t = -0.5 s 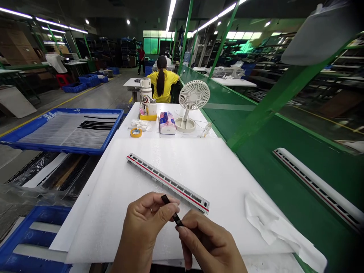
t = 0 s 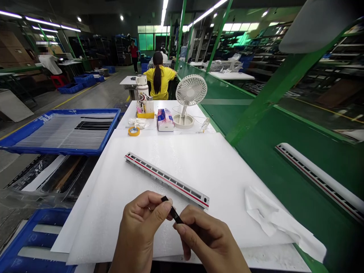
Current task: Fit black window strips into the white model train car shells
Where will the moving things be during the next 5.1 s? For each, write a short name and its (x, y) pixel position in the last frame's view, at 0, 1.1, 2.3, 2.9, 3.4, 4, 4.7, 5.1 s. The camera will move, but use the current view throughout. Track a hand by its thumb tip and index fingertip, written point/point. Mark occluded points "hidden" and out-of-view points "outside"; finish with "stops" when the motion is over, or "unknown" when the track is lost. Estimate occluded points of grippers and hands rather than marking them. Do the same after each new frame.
black window strip: (180, 222) (178, 221) (187, 220) (190, 220) (191, 219) (201, 215) (191, 217) (191, 219)
left hand: (171, 199)/(169, 205) (169, 199)/(169, 212) (170, 202)/(169, 202) (169, 203)/(166, 207) (169, 204)/(167, 207) (159, 206)/(166, 213) (161, 209)/(167, 217) (160, 211)/(170, 214)
right hand: (177, 222)/(180, 238) (178, 221)/(188, 247) (177, 216)/(181, 232) (175, 216)/(177, 228) (178, 212)/(179, 228) (181, 207)/(180, 219) (179, 213)/(171, 214) (178, 215)/(172, 219)

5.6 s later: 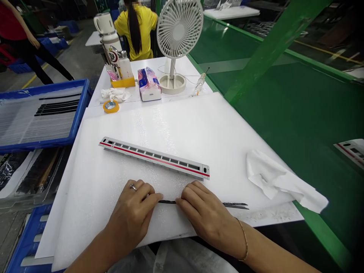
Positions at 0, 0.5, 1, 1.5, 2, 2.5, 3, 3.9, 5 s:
black window strip: (187, 202) (186, 204) (187, 206) (187, 208) (187, 207) (187, 207) (187, 207) (188, 209) (189, 211)
left hand: (154, 200)/(164, 202) (155, 203)/(166, 212) (167, 203)/(173, 216) (179, 205)/(188, 215) (174, 206)/(184, 209) (186, 206)/(196, 217) (192, 206)/(206, 215) (194, 208)/(206, 217) (179, 208)/(192, 213)
right hand: (183, 203)/(177, 208) (188, 205)/(181, 211) (200, 208)/(191, 211) (196, 207)/(190, 211) (214, 208)/(204, 206) (219, 208)/(210, 215) (233, 212)/(223, 213) (247, 215)/(237, 215) (214, 212)/(197, 214)

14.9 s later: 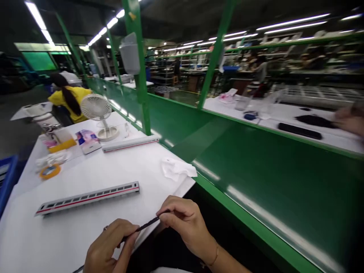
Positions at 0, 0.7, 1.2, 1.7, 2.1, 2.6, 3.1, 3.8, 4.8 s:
black window strip: (134, 231) (96, 234) (98, 224) (98, 226) (97, 229) (100, 233) (111, 226) (115, 225) (114, 222)
left hand: (135, 235)/(138, 233) (110, 229)/(116, 227) (111, 218)/(119, 213) (116, 216)/(123, 214) (116, 219)/(123, 213) (109, 223)/(117, 222) (100, 234)/(108, 233) (105, 227)/(115, 226) (108, 225)/(117, 227)
right hand: (158, 213)/(157, 218) (137, 205)/(133, 205) (136, 199)/(132, 197) (129, 211)/(123, 209) (129, 214)/(119, 204) (128, 211)/(124, 220) (132, 209)/(127, 214) (123, 220)/(123, 230) (123, 219)/(124, 231)

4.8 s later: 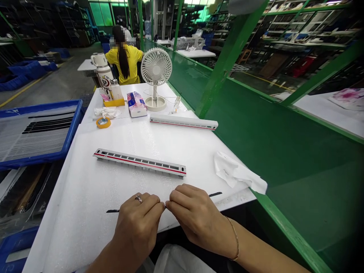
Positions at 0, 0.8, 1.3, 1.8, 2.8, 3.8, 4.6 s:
black window strip: (165, 205) (165, 204) (166, 205) (166, 202) (164, 204) (181, 202) (174, 226)
left hand: (159, 204)/(168, 211) (151, 205)/(161, 207) (154, 204)/(162, 211) (153, 204)/(162, 200) (154, 203)/(163, 206) (139, 202)/(140, 197) (146, 204)/(152, 210)
right hand: (175, 207)/(173, 219) (177, 199)/(170, 203) (172, 202)/(169, 209) (182, 197)/(176, 204) (171, 202)/(167, 207) (183, 200)/(177, 209) (178, 226)/(175, 236)

